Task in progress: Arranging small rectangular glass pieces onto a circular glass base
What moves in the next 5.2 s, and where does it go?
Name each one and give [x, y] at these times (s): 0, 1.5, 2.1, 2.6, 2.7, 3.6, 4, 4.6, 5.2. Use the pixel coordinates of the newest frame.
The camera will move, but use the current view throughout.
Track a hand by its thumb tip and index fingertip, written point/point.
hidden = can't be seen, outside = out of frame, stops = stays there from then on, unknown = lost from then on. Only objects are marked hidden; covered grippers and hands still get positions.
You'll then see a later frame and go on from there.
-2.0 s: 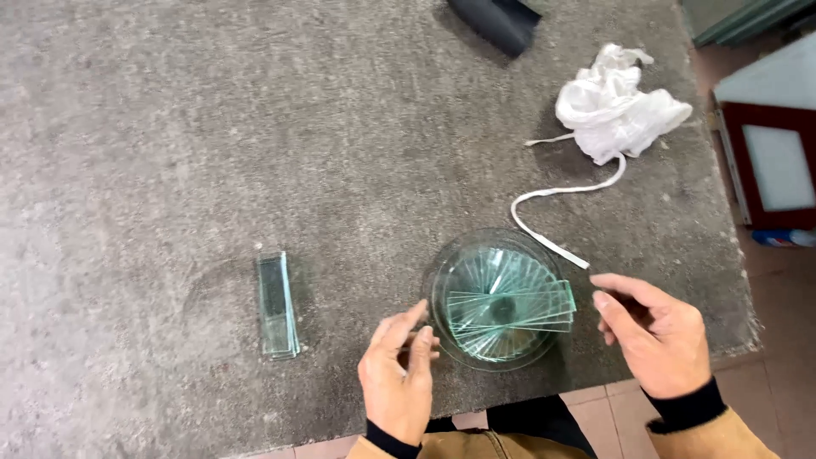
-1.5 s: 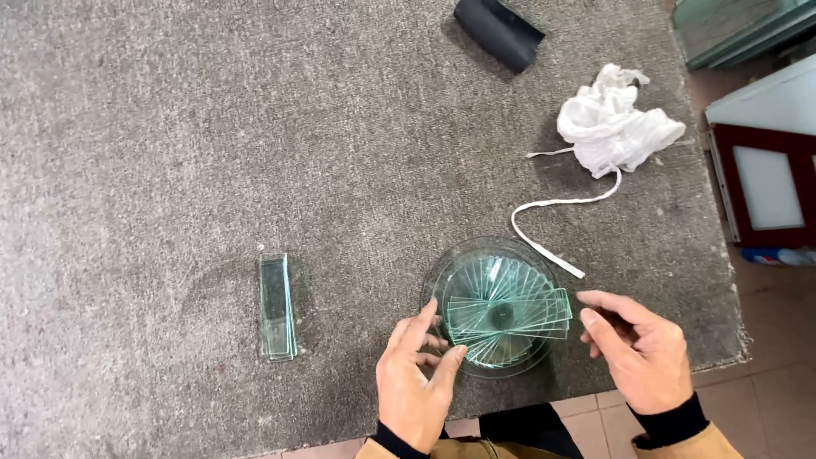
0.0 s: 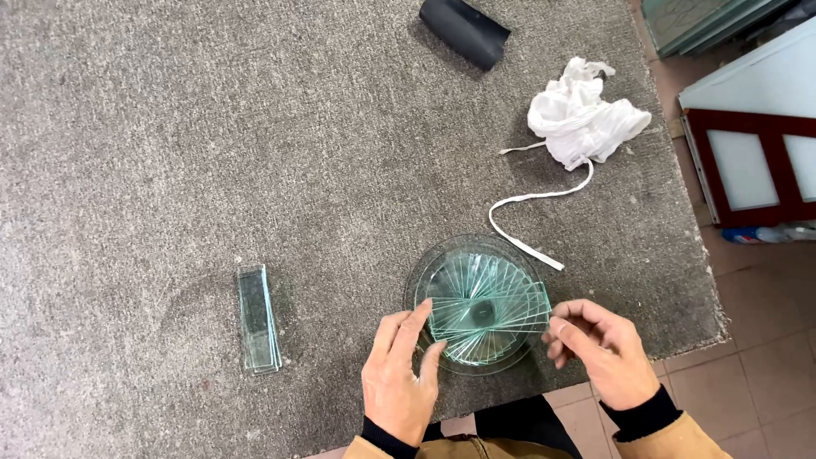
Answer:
left hand: [438, 342]/[428, 304] [436, 341]/[430, 303] [435, 338]/[437, 293] [434, 340]/[441, 299] [435, 339]/[442, 300] [434, 337]/[441, 300] [445, 347]/[428, 276] [487, 336]/[475, 294] [484, 332]/[476, 300]

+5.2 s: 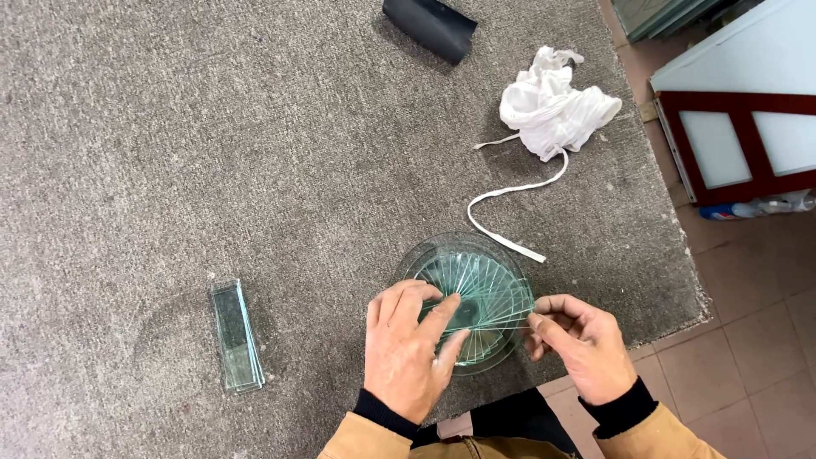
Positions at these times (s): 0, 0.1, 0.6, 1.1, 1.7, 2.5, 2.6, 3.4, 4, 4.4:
clear rectangular glass strip: [235, 335] [235, 335] [235, 335] [235, 335] [230, 325] [502, 417] [505, 402] [483, 307] [478, 306] [476, 307]
left hand: [466, 331]/[456, 299] [467, 331]/[457, 301] [437, 360]/[384, 286] [387, 347]/[345, 300] [247, 327]/[222, 333] [486, 435]/[484, 417] [458, 412]/[454, 395] [428, 351]/[418, 329] [420, 348]/[414, 331] [414, 349]/[414, 328]
right hand: [532, 318]/[530, 316] [532, 318]/[531, 316] [534, 319]/[532, 314] [536, 318]/[534, 312] [584, 332]/[576, 330] [546, 388]/[535, 385] [564, 371]/[540, 365] [525, 264]/[537, 275] [523, 272]/[534, 280] [521, 272]/[533, 280]

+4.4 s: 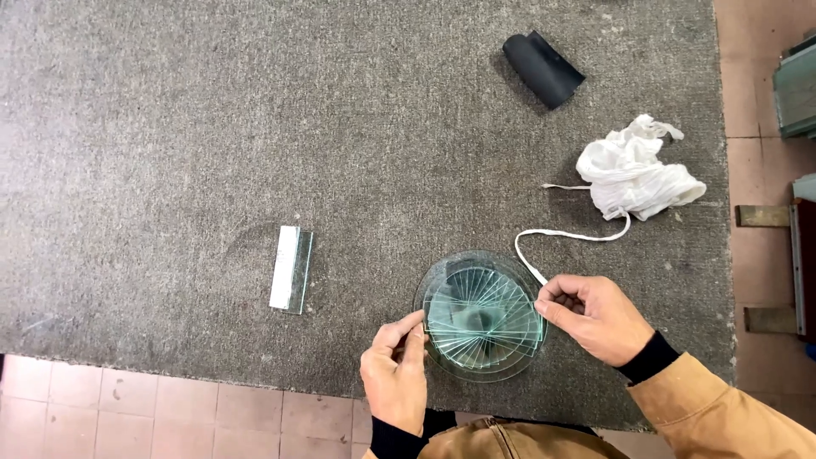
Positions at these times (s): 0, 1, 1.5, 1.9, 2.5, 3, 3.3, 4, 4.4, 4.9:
clear rectangular glass strip: [284, 268] [284, 268] [284, 268] [284, 268] [284, 268] [284, 268] [284, 268] [284, 268] [284, 257] [267, 279]
left hand: [417, 329]/[424, 314] [414, 329]/[423, 315] [416, 329]/[424, 315] [419, 331]/[425, 316] [418, 331]/[426, 317] [419, 335]/[423, 316] [404, 345]/[401, 323] [296, 283]/[254, 273] [297, 276]/[272, 279] [273, 280]/[278, 290]
right hand: [537, 306]/[544, 318] [535, 307]/[544, 319] [536, 307]/[546, 318] [537, 307]/[547, 318] [537, 306]/[547, 318] [538, 301]/[543, 308] [570, 307]/[569, 308] [587, 389]/[585, 382] [545, 430]/[546, 424] [523, 438]/[528, 423]

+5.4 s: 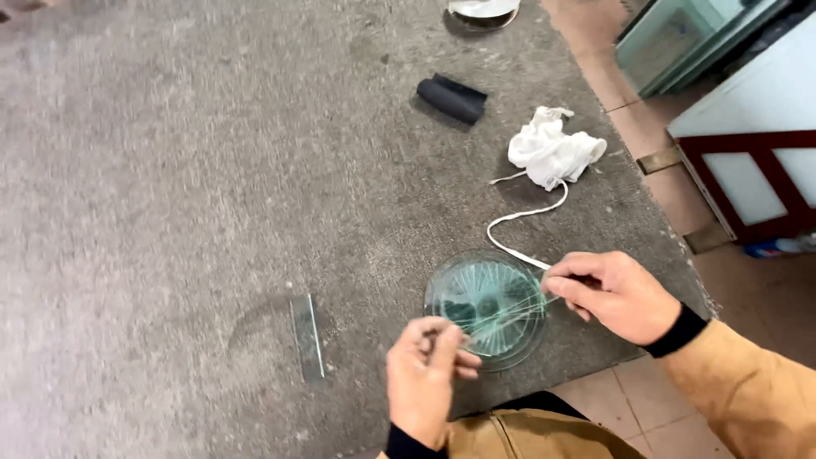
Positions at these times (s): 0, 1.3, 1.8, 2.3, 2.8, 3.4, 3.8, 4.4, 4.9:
clear rectangular glass strip: [500, 316] [496, 298] stops
clear rectangular glass strip: [307, 337] [307, 337] [307, 337] [307, 337] [307, 337] [307, 337] [307, 337] [307, 313] [344, 378]
left hand: [459, 330]/[459, 330] [451, 335]/[445, 321] [448, 338]/[446, 320] [449, 338]/[445, 321] [452, 337]/[446, 320] [400, 382]/[380, 371] [321, 351]/[278, 357] [314, 329]/[309, 333] [350, 382]/[366, 381]
right hand: [549, 287]/[542, 296] [524, 264]/[531, 270] [524, 265]/[530, 272] [524, 265]/[528, 272] [526, 265]/[530, 272] [584, 251]/[579, 252] [625, 388]/[621, 388] outside outside

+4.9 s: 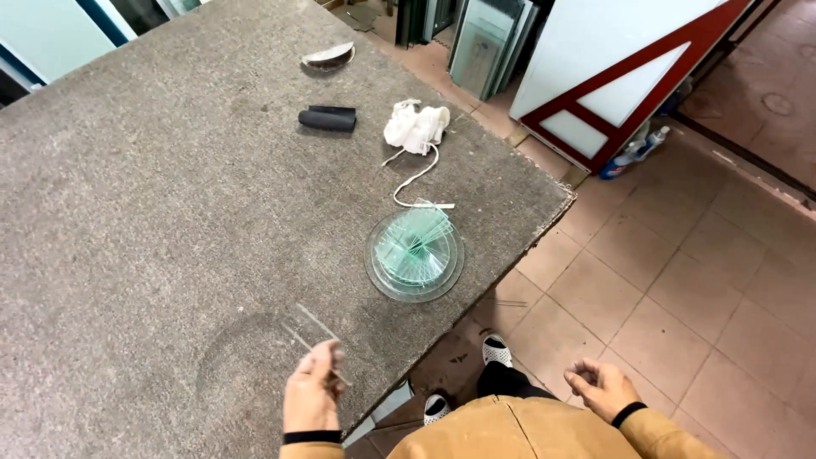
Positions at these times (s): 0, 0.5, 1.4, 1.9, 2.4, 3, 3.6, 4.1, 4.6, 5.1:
clear rectangular glass strip: [316, 344] [353, 339] [385, 329] [392, 217] [405, 198] [401, 219] [402, 225] stops
left hand: [323, 349]/[337, 344] [358, 356]/[366, 354] [408, 353]/[389, 342] [403, 246]/[377, 232] [417, 228]/[393, 217] [389, 258]/[383, 255] [383, 267]/[380, 265] stops
right hand: [568, 377]/[569, 383] [553, 382]/[556, 389] [550, 358]/[551, 363] [531, 243]/[529, 246] [416, 182]/[414, 184] [407, 197]/[415, 199] [413, 202]/[419, 201] stops

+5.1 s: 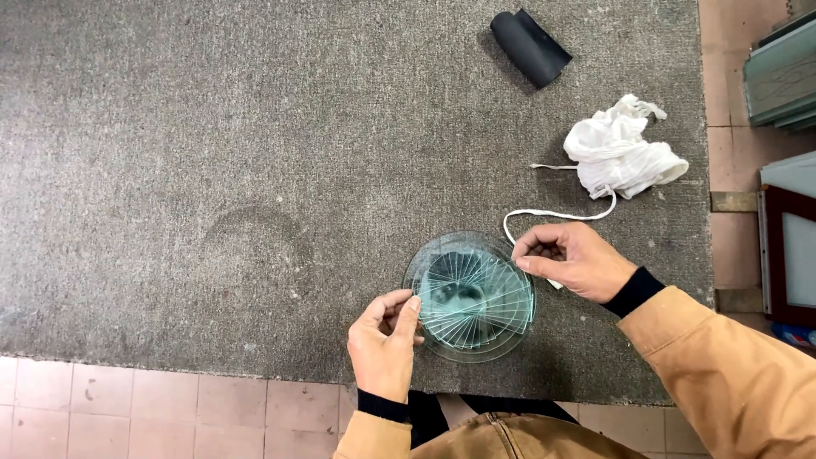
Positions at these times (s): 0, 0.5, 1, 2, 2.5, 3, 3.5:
left hand: [415, 301]/[414, 293] [423, 307]/[415, 293] [423, 306]/[416, 295] [424, 303]/[416, 291] [428, 313]/[416, 286] stops

